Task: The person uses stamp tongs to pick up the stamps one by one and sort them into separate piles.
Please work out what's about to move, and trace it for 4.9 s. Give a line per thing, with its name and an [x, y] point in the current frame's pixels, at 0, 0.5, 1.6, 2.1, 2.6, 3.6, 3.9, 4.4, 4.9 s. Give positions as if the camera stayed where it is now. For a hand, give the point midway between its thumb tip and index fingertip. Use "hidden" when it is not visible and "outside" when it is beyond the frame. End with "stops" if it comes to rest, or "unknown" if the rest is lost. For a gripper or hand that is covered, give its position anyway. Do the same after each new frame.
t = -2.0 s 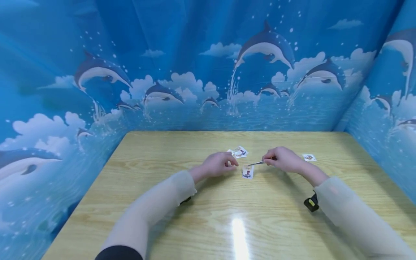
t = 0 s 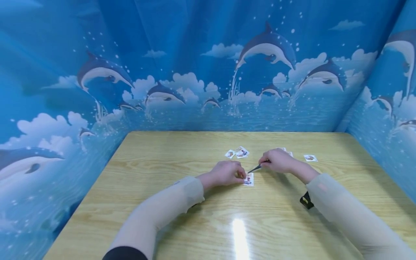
metal stamp tongs: [257, 168] [255, 167] [258, 169] [259, 168] [258, 167] [258, 170] [259, 172] [261, 172] [280, 165]
stamp with blue figure: [249, 180] [248, 179] [249, 180] [249, 179] [249, 180] [249, 178] [248, 178] [249, 178] [266, 170]
left hand: [245, 182] [244, 182] [243, 181] [244, 181] [244, 181] [244, 180] [244, 180] [240, 173] [228, 154]
right hand: [260, 166] [258, 165] [261, 167] [261, 167] [259, 165] [260, 169] [262, 171] [264, 170] [283, 163]

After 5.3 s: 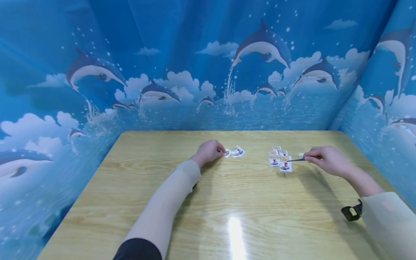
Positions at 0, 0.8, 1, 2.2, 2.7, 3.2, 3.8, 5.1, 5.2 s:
metal stamp tongs: [300, 160] [302, 159] [302, 160] [270, 146] [250, 146] [240, 147] stops
right hand: [304, 159] [305, 158] [304, 158] [274, 146] [252, 146] [242, 146] stops

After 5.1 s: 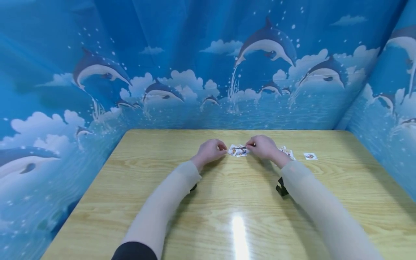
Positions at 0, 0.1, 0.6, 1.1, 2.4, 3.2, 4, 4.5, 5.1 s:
metal stamp tongs: [243, 147] [244, 148] [251, 167] [250, 174] [252, 175] [267, 165] [309, 155] [334, 156] [337, 160]
stamp with orange picture: [233, 150] [234, 151] [239, 170] [240, 178] [240, 178] [254, 169] [293, 155] [316, 155] [321, 160]
left hand: [226, 152] [227, 152] [234, 174] [237, 180] [238, 180] [237, 165] [237, 157] stops
right hand: [245, 147] [247, 148] [254, 167] [253, 174] [255, 175] [270, 165] [313, 156] [337, 156] [341, 160]

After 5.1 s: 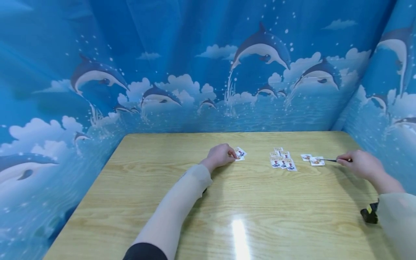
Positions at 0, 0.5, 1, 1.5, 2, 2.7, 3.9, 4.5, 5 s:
metal stamp tongs: [333, 160] [330, 161] [332, 160] [329, 154] [286, 150] [255, 161] [253, 158] stops
right hand: [337, 160] [334, 161] [336, 162] [332, 154] [289, 151] [257, 161] [255, 159] stops

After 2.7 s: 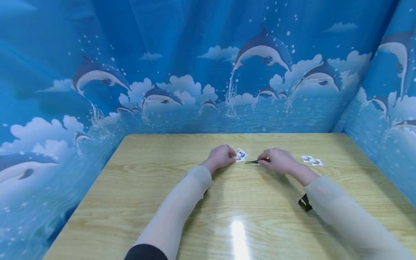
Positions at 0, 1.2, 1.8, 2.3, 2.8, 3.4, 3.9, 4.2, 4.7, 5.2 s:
metal stamp tongs: [255, 162] [254, 159] [253, 158] [254, 157] [253, 159] [252, 160] [259, 163] [259, 166] [257, 170] [257, 170]
stamp with orange picture: [239, 158] [239, 158] [239, 158] [239, 158] [239, 158] [239, 158] [245, 162] [245, 166] stops
stamp with blue figure: [241, 154] [241, 154] [241, 154] [241, 152] [240, 152] [241, 153] [245, 155] [246, 157] [248, 161] [248, 161]
right hand: [258, 162] [256, 160] [255, 160] [255, 159] [255, 160] [254, 160] [261, 162] [261, 166] [260, 170] [260, 171]

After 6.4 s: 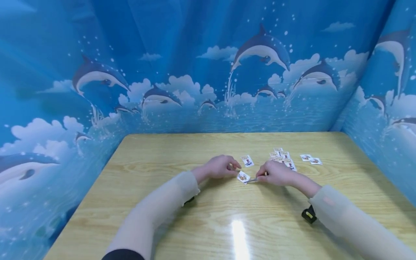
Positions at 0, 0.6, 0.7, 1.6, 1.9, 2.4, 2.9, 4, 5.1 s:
metal stamp tongs: [255, 180] [254, 177] [255, 177] [255, 174] [255, 176] [266, 172] [306, 158] [323, 162] [279, 157]
stamp with orange picture: [243, 177] [244, 180] [244, 180] [243, 178] [243, 178] [253, 174] [291, 158] [309, 162] hidden
left hand: [239, 171] [240, 179] [240, 179] [239, 179] [239, 180] [242, 170] [245, 163] stops
right hand: [256, 180] [257, 178] [258, 177] [257, 175] [258, 176] [269, 171] [309, 158] [327, 162] [283, 158]

